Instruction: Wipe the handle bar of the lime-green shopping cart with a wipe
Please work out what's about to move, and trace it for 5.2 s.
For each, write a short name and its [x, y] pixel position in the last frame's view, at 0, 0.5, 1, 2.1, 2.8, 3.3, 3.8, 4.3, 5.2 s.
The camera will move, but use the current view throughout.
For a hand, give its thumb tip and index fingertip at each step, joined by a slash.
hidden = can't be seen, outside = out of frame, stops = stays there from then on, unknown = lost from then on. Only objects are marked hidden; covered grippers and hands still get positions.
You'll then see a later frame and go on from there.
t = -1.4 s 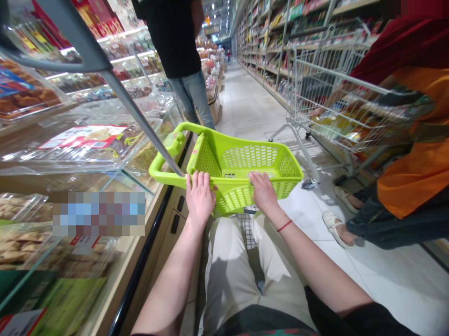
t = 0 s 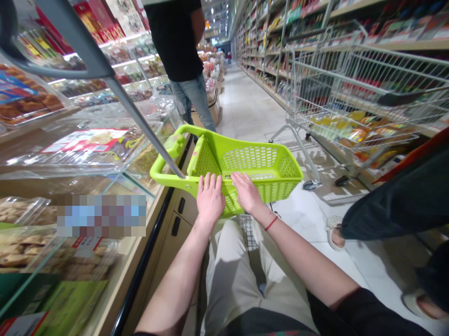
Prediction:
left hand: [220, 193]/[221, 177] [221, 194]/[221, 177] [220, 193]/[220, 178] [221, 194]/[220, 178] [237, 194]/[237, 174] [238, 196]/[240, 178] stops
right hand: [241, 190]/[231, 176] [240, 192]/[231, 175] [265, 191]/[256, 176] [245, 191]/[236, 176] [256, 190]/[248, 177] [278, 189]/[268, 175] [256, 189]/[245, 175] [271, 190]/[265, 173] [265, 191]/[257, 174]

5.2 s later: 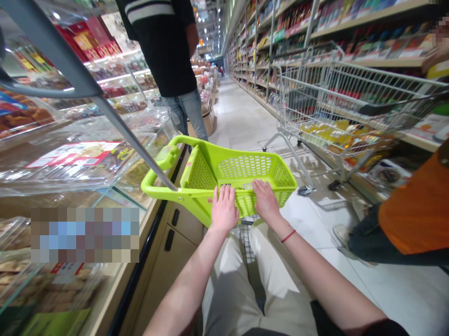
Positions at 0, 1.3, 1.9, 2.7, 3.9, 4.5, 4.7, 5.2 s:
right hand: [260, 200]/[252, 183] [278, 197]/[266, 182] [256, 201]/[245, 186] [271, 199]/[264, 182] [287, 197]/[277, 182] [257, 201]/[246, 185] [272, 200]/[259, 185] [251, 201]/[244, 185]

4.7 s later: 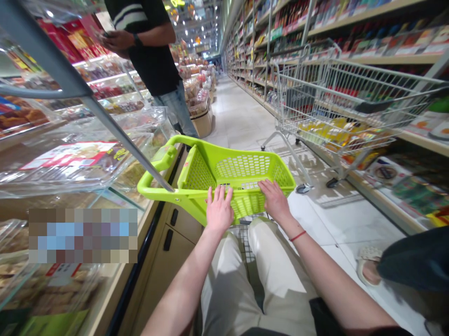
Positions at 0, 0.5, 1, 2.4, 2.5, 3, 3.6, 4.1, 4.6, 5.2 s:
left hand: [229, 206]/[232, 189] [230, 207]/[231, 189] [208, 201]/[205, 182] [203, 202]/[200, 188] [203, 202]/[200, 187] [204, 202]/[200, 184] [203, 202]/[200, 185] [203, 202]/[201, 186] [203, 202]/[201, 186] [207, 204]/[206, 187]
right hand: [270, 198]/[258, 184] [249, 199]/[242, 184] [240, 202]/[231, 186] [220, 203]/[208, 187] [223, 203]/[213, 186] [217, 204]/[205, 185] [214, 203]/[204, 185] [227, 203]/[219, 186] [236, 202]/[225, 187] [228, 202]/[217, 187]

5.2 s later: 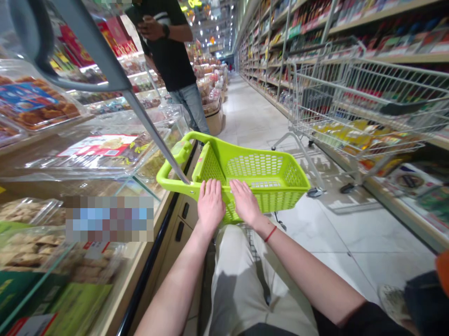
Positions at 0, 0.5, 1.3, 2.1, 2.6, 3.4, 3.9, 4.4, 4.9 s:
right hand: [240, 198]/[229, 182] [233, 199]/[224, 181] [240, 199]/[231, 180] [259, 199]/[249, 183] [251, 197]/[239, 183] [242, 197]/[230, 183] [236, 198]/[227, 181] [258, 198]/[246, 183] [234, 198]/[223, 182]

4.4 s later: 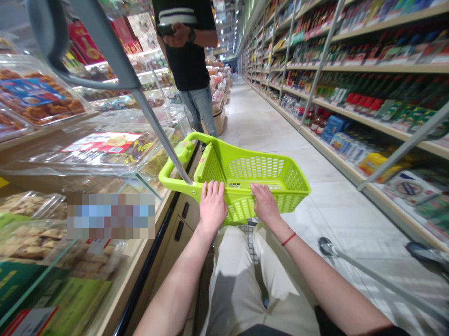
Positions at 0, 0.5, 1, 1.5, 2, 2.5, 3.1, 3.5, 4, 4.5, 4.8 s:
right hand: [259, 200]/[248, 185] [235, 199]/[225, 183] [254, 201]/[247, 184] [256, 201]/[244, 185] [234, 200]/[224, 182] [251, 202]/[243, 183] [262, 202]/[252, 186] [232, 200]/[221, 182] [256, 203]/[248, 185] [235, 198]/[225, 182] [259, 200]/[248, 184]

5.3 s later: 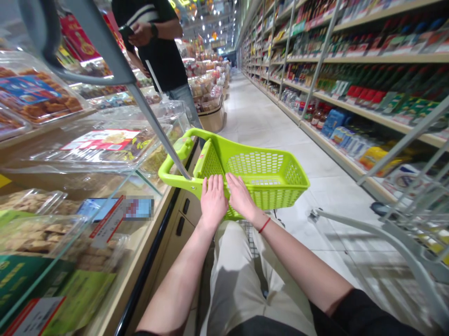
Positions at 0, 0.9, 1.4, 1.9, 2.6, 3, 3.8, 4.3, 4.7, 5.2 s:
left hand: [222, 195]/[221, 176] [222, 196]/[222, 177] [223, 196]/[221, 176] [223, 197]/[221, 175] [235, 199]/[236, 178] stops
right hand: [234, 194]/[224, 175] [243, 193]/[233, 179] [269, 194]/[258, 181] [243, 194]/[231, 179] [245, 196]/[237, 179] [267, 195]/[256, 180] [269, 194]/[258, 179] [256, 193]/[248, 177] [283, 194]/[272, 179] [254, 195]/[246, 179]

